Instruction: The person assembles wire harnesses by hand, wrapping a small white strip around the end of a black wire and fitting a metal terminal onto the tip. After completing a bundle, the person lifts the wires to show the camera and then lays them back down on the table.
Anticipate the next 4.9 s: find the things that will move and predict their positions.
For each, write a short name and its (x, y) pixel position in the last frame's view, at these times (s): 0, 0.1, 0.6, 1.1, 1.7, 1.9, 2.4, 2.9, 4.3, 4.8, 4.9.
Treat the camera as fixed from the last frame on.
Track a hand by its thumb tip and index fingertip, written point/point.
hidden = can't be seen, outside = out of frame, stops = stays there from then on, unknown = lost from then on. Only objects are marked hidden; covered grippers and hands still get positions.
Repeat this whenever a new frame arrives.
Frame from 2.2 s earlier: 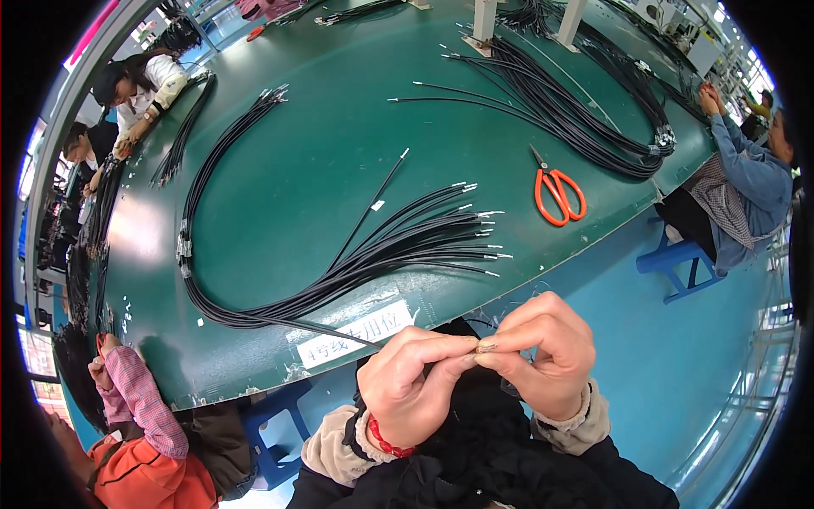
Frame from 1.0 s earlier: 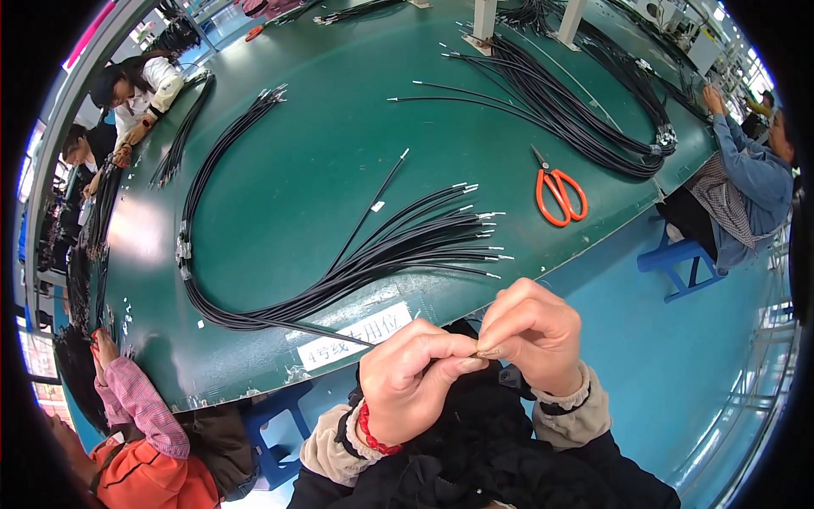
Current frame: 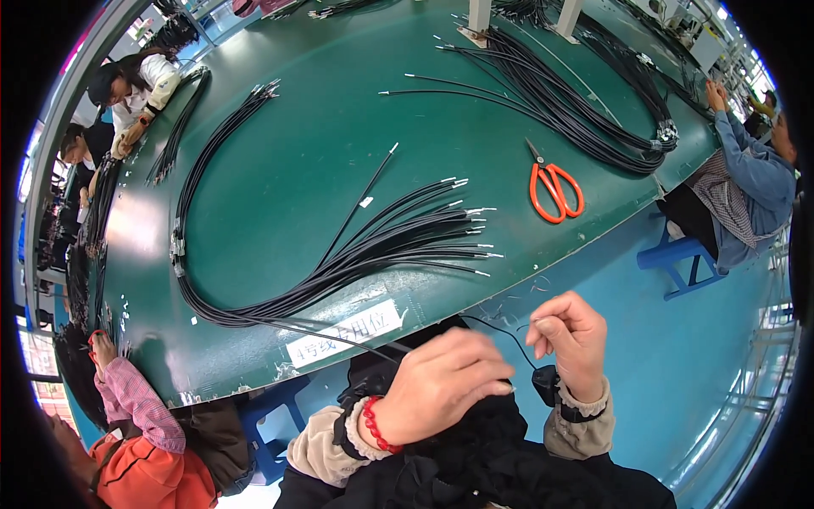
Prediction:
black wire with metal tip: (343, 340) (286, 338) stops
black wire with metal tip: hidden hidden (357, 291) (278, 316) (257, 320) (260, 322) (264, 324) (258, 326) (246, 343) (249, 339) (250, 338)
small white strip: hidden hidden hidden (437, 333) (360, 348) (368, 353) (370, 351) (372, 339) hidden hidden hidden
left hand: (494, 379)/(502, 360) (495, 349)/(503, 328) (447, 300)/(453, 284) (374, 336)/(370, 321) (345, 340)/(330, 337) (352, 340)/(334, 338) (358, 343)/(341, 338) (353, 344)/(337, 331) (345, 359)/(318, 351) (351, 357)/(320, 352) (352, 355)/(323, 351)
right hand: (537, 318)/(534, 320) (549, 314)/(547, 315) (530, 311)/(524, 311) (389, 343)/(399, 311) (346, 350)/(348, 337) (346, 354)/(350, 339) (350, 354)/(358, 338) (341, 358)/(351, 335) (325, 376)/(355, 365) (330, 362)/(360, 352) (331, 361)/(362, 350)

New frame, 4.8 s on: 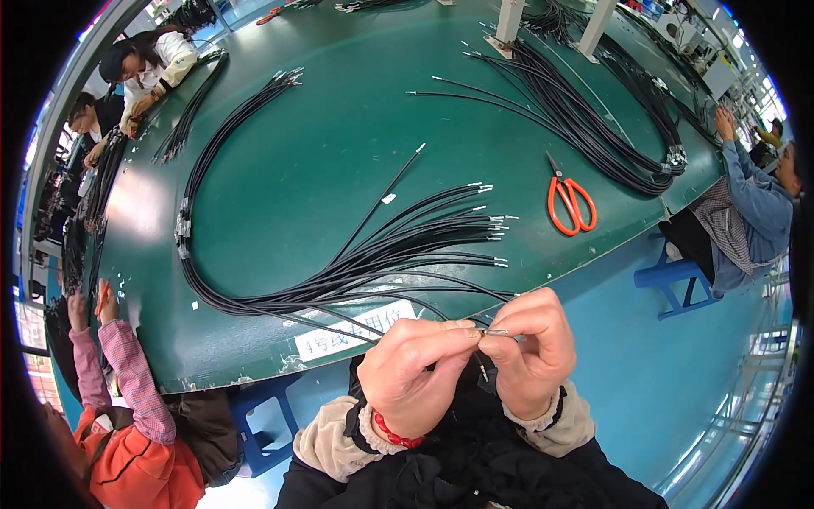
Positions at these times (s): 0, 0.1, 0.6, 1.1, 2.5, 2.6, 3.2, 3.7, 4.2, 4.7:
black wire with metal tip: (359, 323) (360, 322) (365, 325) (366, 332) (384, 332) (380, 332) (364, 333) (370, 335) (358, 341) (341, 345)
left hand: (476, 339)/(466, 332) (478, 337)/(468, 331) (476, 337)/(474, 329) (480, 345)/(477, 335) (494, 344)/(489, 333) (493, 346)/(488, 334) (492, 352)/(482, 346) (493, 352)/(492, 347) (482, 358)/(468, 352) (483, 374)/(473, 363)
right hand: (470, 343)/(498, 331) (471, 341)/(499, 329) (477, 350)/(503, 336) (488, 345)/(508, 331) (498, 351)/(523, 342) (496, 353)/(522, 344) (494, 356)/(510, 340) (496, 366)/(512, 350) (482, 369)/(518, 358) (486, 372)/(495, 353)

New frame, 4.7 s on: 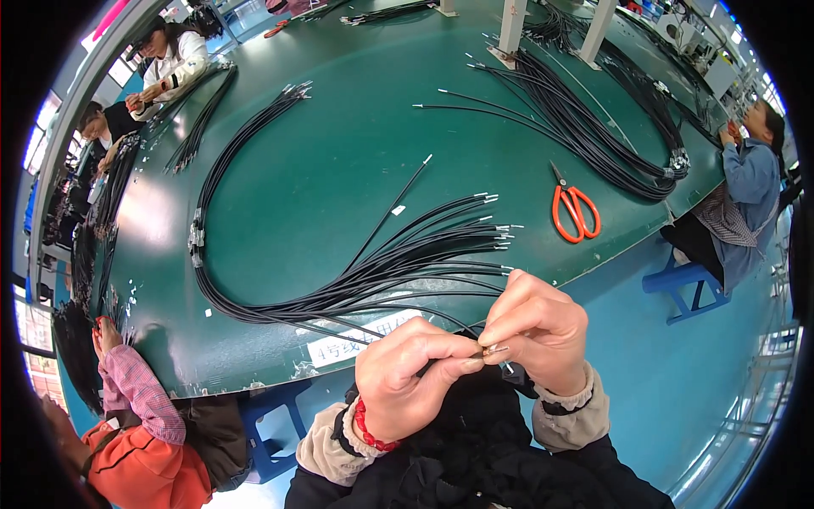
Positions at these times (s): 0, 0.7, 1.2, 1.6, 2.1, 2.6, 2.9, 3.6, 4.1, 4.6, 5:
black wire with metal tip: (361, 330) (350, 334) (363, 338) (376, 333) (417, 333) (402, 342) (387, 316) (397, 318) hidden hidden hidden
black wire with metal tip: hidden hidden hidden hidden hidden hidden (408, 293) (409, 308) (410, 303) (535, 421) (294, 379)
small white strip: hidden hidden (556, 378) (562, 369) (566, 375) (569, 379) (607, 320) (565, 323) (609, 350) (749, 401) (568, 433)
left hand: (477, 357)/(467, 347) (481, 382)/(473, 372) (492, 377)/(482, 366) (497, 366)/(494, 353) (498, 371)/(500, 360) (499, 365)/(502, 351) (473, 348)/(475, 333) (487, 315)/(492, 297) (529, 327)/(529, 318) (669, 401)/(674, 403) (479, 415)/(472, 405)
right hand: (478, 354)/(483, 338) (485, 374)/(489, 368) (489, 384)/(497, 362) (505, 385)/(509, 338) (516, 384)/(513, 362) (512, 369)/(516, 350) (573, 297)/(570, 282) (519, 311)/(523, 298) (544, 324)/(551, 309) (719, 400)/(726, 374) (472, 424)/(475, 400)

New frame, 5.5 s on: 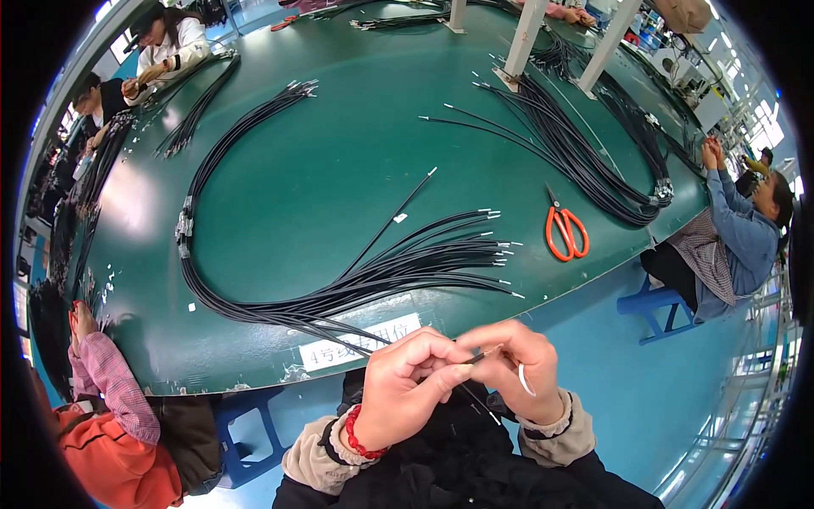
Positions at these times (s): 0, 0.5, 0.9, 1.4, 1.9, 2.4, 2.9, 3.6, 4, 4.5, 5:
black wire with metal tip: (361, 333) (405, 325) (469, 306) (701, 304) (541, 327) (424, 313) (433, 293) (446, 275) (455, 275) (467, 277) (466, 273)
small white strip: (524, 379) (567, 351) (579, 322) (735, 321) (695, 326) (637, 329) (561, 328) hidden hidden hidden hidden
left hand: (465, 369)/(464, 360) (511, 359)/(501, 339) (575, 340)/(567, 325) (714, 331)/(717, 325) (620, 354)/(624, 331) (535, 337)/(545, 316) (542, 328)/(545, 303) (543, 314)/(550, 292) (546, 314)/(557, 293) (552, 308)/(556, 299) (548, 307)/(558, 289)
right hand: (467, 369)/(467, 354) (516, 339)/(541, 288) (544, 293)/(579, 253) (730, 334)/(738, 307) (654, 328)/(656, 321) (564, 335)/(565, 329) (545, 348)/(572, 328) (540, 317)/(566, 305) (550, 317)/(573, 304) (562, 313)/(578, 300) (560, 306)/(574, 293)

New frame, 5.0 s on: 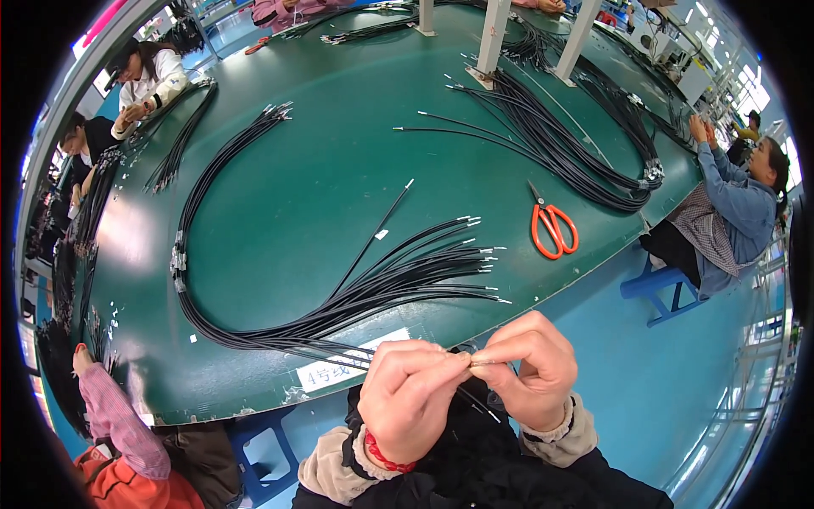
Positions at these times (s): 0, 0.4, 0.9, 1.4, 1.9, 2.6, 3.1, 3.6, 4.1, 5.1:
black wire with metal tip: (356, 349) (351, 354) (341, 357) (346, 353) (341, 357) (344, 351) (357, 353) (373, 356) (377, 356) (403, 351)
left hand: (461, 366)/(458, 356) (461, 373)/(452, 364) (448, 377)/(435, 371) (446, 369)/(441, 358) (438, 377)/(434, 371) (438, 367)/(435, 354) (457, 378)/(452, 370) (473, 382)/(469, 375) (488, 395)/(473, 387) (495, 375)/(493, 367)
right hand: (466, 369)/(481, 356) (462, 371)/(480, 358) (447, 375)/(454, 361) (445, 377)/(460, 365) (441, 386)/(465, 373) (441, 375)/(456, 364) (461, 377)/(474, 363) (478, 379)/(493, 365) (482, 390)/(496, 374) (503, 375)/(517, 360)

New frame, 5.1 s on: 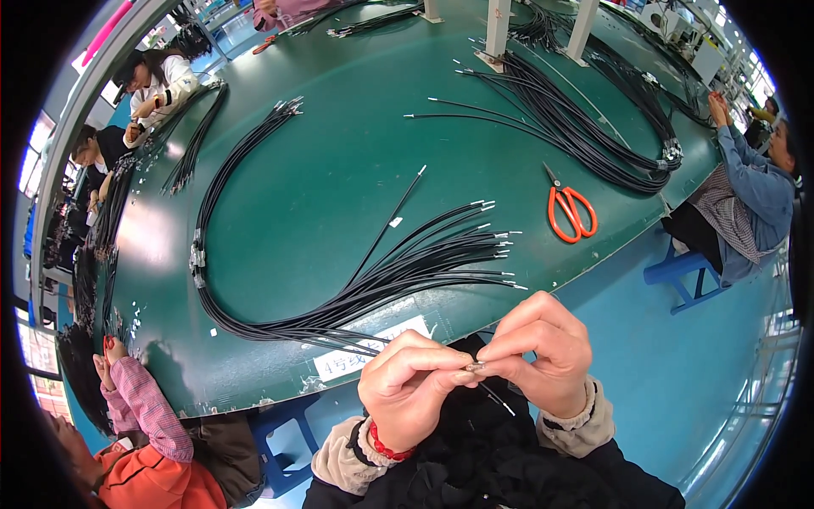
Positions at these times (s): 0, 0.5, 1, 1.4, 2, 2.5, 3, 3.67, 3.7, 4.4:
black wire with metal tip: (369, 337) (349, 339) (350, 330) (482, 359) (570, 392) (589, 392) hidden hidden hidden hidden
black wire with metal tip: hidden hidden hidden hidden hidden (520, 307) (432, 395) (325, 354) (326, 352) (339, 351)
small white strip: hidden hidden hidden (675, 374) (659, 367) (652, 364) (622, 390) (485, 394) (482, 391) hidden
left hand: (466, 367)/(461, 358) (440, 376)/(420, 366) (466, 385)/(436, 355) (602, 400)/(601, 355) (583, 346)/(585, 317) (583, 310)/(589, 299) (553, 379)/(556, 368) (434, 367)/(424, 364) (434, 365)/(424, 362) (442, 357)/(436, 348)
right hand: (472, 367)/(486, 352) (450, 371)/(450, 359) (481, 389)/(480, 372) (637, 419)/(651, 393) (595, 446)/(595, 427) (628, 368)/(634, 343) (573, 379)/(581, 365) (425, 387)/(439, 359) (423, 387)/(437, 356) (482, 356)/(481, 339)

